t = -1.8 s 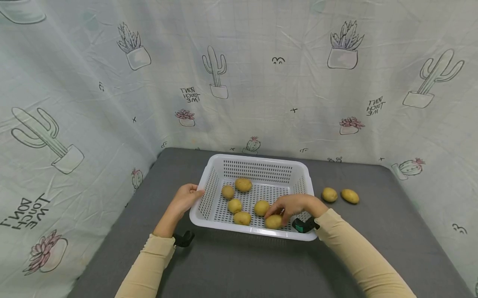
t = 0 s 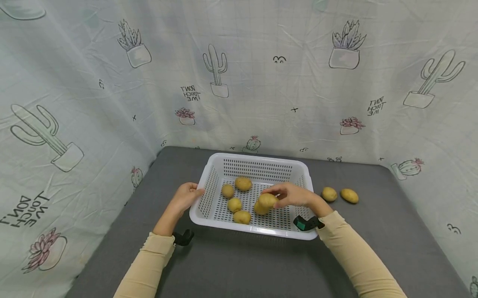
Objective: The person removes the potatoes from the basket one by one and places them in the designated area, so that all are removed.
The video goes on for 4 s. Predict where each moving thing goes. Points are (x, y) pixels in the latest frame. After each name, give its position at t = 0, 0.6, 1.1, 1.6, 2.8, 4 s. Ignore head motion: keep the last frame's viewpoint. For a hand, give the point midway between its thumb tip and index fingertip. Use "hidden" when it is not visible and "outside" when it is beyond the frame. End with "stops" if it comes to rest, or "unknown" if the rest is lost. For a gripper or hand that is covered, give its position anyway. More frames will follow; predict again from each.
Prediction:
oval yellow potato: (267, 200) (270, 192) (278, 183) (290, 177) (331, 178) (365, 190)
right hand: (265, 200) (268, 194) (277, 184) (290, 177) (332, 179) (366, 189)

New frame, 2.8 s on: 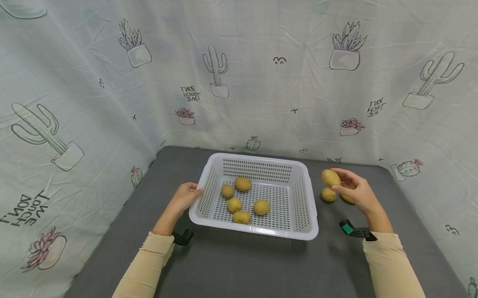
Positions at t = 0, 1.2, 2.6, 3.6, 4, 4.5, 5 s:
oval yellow potato: (331, 178) (365, 190) (369, 197) stops
right hand: (332, 179) (366, 190) (373, 197) (374, 198) (378, 196) (368, 180) (343, 174)

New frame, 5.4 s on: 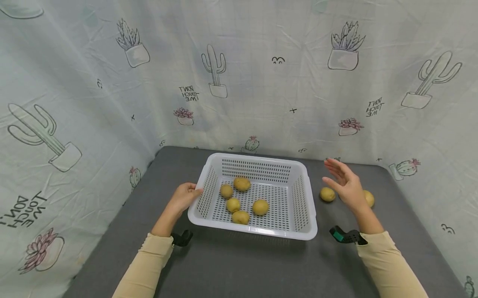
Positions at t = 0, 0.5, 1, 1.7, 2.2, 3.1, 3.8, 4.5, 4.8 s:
right hand: (326, 170) (311, 161) (289, 154) (258, 169) (252, 187) (256, 205) (256, 209) (257, 204) (257, 199)

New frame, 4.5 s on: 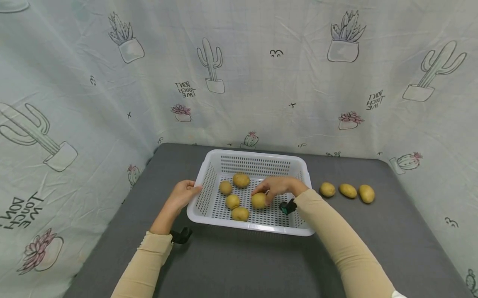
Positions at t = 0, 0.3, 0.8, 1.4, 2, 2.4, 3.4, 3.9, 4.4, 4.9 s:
round yellow potato: (259, 200) (259, 195) (259, 189) (263, 181) (280, 176) (296, 171) (354, 180) (374, 191) (385, 197) (387, 200)
right hand: (256, 200) (256, 196) (256, 189) (260, 182) (277, 176) (296, 169) (355, 180) (376, 189) (388, 196) (391, 198)

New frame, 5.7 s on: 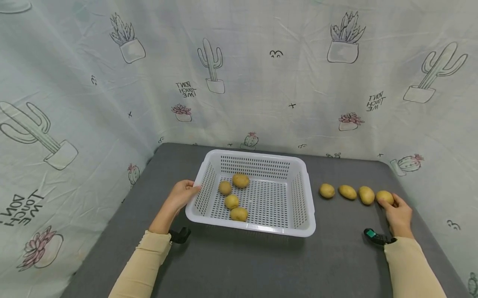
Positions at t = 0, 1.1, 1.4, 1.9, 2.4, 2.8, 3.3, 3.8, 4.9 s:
right hand: (389, 197) (396, 200) (398, 198) (380, 185) (346, 180) (319, 175) (287, 163) (261, 157) (240, 168)

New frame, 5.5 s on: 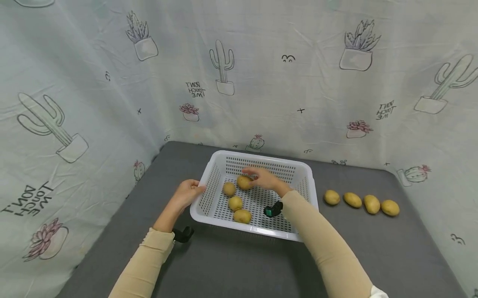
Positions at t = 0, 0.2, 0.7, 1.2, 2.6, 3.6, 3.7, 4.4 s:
large brownish-yellow potato: (244, 182) (244, 182) (244, 182) (243, 183) (246, 169) (281, 166) (285, 166) (331, 182)
right hand: (242, 179) (241, 180) (240, 182) (239, 184) (242, 170) (279, 167) (283, 167) (331, 182)

